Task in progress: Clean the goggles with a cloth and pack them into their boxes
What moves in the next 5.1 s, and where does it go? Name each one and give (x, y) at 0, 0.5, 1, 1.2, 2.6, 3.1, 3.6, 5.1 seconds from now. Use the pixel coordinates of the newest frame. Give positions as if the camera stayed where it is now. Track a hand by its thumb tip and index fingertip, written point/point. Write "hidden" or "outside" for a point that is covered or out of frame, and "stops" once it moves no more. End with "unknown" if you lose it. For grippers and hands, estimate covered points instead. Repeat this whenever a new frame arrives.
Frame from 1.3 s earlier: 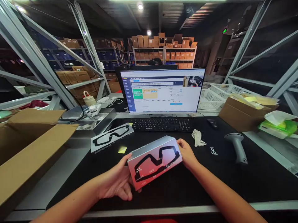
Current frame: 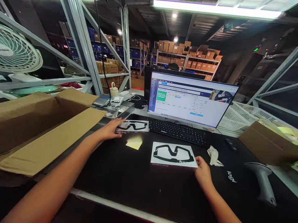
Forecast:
silver-pink goggles box sleeve: (173, 155) (173, 156) (168, 155) (165, 155) (121, 145) (128, 139) (123, 144) (114, 140)
white inner box tray: hidden hidden (198, 155) (198, 155) (184, 157) (184, 157) (185, 155) (162, 193)
left hand: (123, 135)/(125, 121) (158, 170)/(156, 139) (151, 167)/(151, 143) (149, 166)/(149, 143) (102, 160)/(98, 131) (127, 151)/(133, 121) (108, 159)/(126, 127) (126, 141)/(102, 134)
right hand: (191, 160)/(192, 164) (192, 157)/(193, 163) (203, 155)/(202, 160) (206, 156)/(206, 160) (201, 164)/(201, 165) (207, 157)/(204, 150) (195, 165)/(203, 144) outside

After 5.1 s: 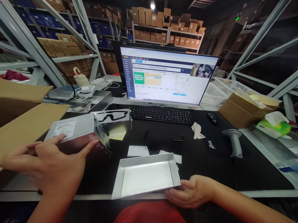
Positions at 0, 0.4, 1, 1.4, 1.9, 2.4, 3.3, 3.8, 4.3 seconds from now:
white inner box tray: (147, 176) (146, 175) (146, 175) (146, 175) (146, 175) (141, 180) (131, 190) (137, 186) (144, 172)
white instruction card: (138, 151) (138, 151) (138, 151) (138, 149) (132, 137) (129, 152) (122, 190) (123, 192) (141, 178)
white and blue packet: (171, 157) (171, 157) (171, 157) (171, 157) (165, 156) (165, 159) (163, 162) (164, 158) hidden
left hand: (96, 135)/(61, 133) (106, 174)/(107, 159) (127, 157)/(133, 146) (133, 152)/(139, 143) (128, 141)/(132, 141) unknown
right hand: (182, 198)/(174, 203) (187, 165)/(181, 160) (176, 175)/(169, 160) (175, 178)/(170, 162) (179, 169)/(172, 161) (179, 167)/(169, 158) (172, 173)/(167, 160) (177, 167)/(163, 162) unknown

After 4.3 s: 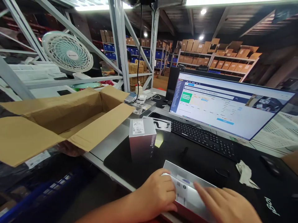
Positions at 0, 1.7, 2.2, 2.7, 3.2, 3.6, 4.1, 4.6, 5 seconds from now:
white inner box tray: (186, 189) (192, 177) (199, 147) (201, 140) stops
white instruction card: (182, 193) (186, 177) hidden hidden hidden hidden hidden hidden hidden
black zippered goggles case: (198, 162) (198, 162) (196, 161) (193, 160) (198, 162) (202, 166) (201, 155) (194, 155) (183, 148)
left hand: (181, 213)/(170, 201) (177, 184)/(172, 187) (187, 153)/(184, 152) (195, 161)/(192, 146) (198, 188)/(196, 150) (199, 187)/(196, 153) (196, 162)/(190, 143) (188, 142)/(187, 141) (174, 135)/(183, 137)

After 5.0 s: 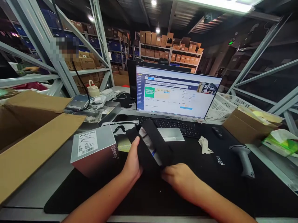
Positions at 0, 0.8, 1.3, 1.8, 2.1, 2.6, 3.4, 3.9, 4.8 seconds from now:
black zippered goggles case: (150, 149) (163, 164) (173, 179) (175, 169) (180, 164) stops
grey drawstring pouch: (150, 144) (162, 154) (173, 162) (188, 144) (190, 139) (171, 146) (158, 141) (158, 142) (159, 143)
left hand: (139, 137)/(150, 136) (168, 175)/(163, 161) (172, 181)/(168, 171) (172, 181)/(167, 181) (173, 187)/(174, 185) (165, 152)/(166, 135) (151, 145)/(151, 135) (151, 147)/(149, 137) (151, 146)/(149, 138)
right hand: (166, 181)/(164, 184) (169, 165)/(168, 157) (175, 156)/(183, 165) (188, 132)/(187, 137) (195, 129)/(190, 133) (177, 134)/(173, 134) (194, 126)/(189, 124) (175, 147)/(175, 140) (178, 138)/(178, 137)

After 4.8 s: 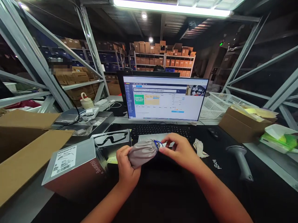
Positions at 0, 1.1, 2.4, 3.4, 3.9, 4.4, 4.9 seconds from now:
grey drawstring pouch: (143, 153) (142, 150) (143, 167) (144, 170) (141, 170) (142, 173) (138, 166)
left hand: (137, 156)/(133, 148) (138, 155)/(134, 146) (143, 171)/(144, 168) (141, 175)/(144, 174) (136, 172)/(134, 174) (140, 179)/(146, 180) (124, 169)/(122, 166)
right hand: (162, 146)/(163, 145) (161, 149)/(159, 145) (151, 165)/(145, 165) (146, 178)/(146, 173) (147, 172)/(148, 171) (148, 170)/(145, 176) (154, 162)/(158, 166)

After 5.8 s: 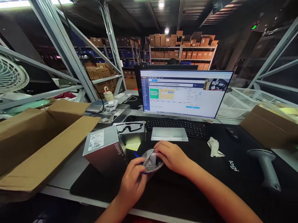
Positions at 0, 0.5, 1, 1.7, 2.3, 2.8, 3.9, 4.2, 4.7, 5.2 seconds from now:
grey drawstring pouch: (151, 162) (151, 161) (158, 148) (156, 148) (160, 158) (157, 154) (158, 155) (157, 152) (166, 125) (151, 131)
left hand: (140, 168)/(145, 172) (156, 167)/(147, 151) (155, 151)/(159, 137) (157, 156)/(157, 141) (156, 161)/(164, 149) (155, 154)/(158, 154) (157, 152)/(159, 147) (157, 146)/(159, 140) (139, 128)/(149, 126) (139, 129)/(139, 129)
right hand: (158, 153)/(156, 155) (156, 160)/(153, 162) (168, 156)/(166, 159) (164, 155)/(166, 160) (168, 151)/(163, 151) (170, 154)/(160, 151) (173, 155)/(168, 156) (172, 155)/(166, 155) (179, 131)/(178, 126) (194, 124)/(194, 124)

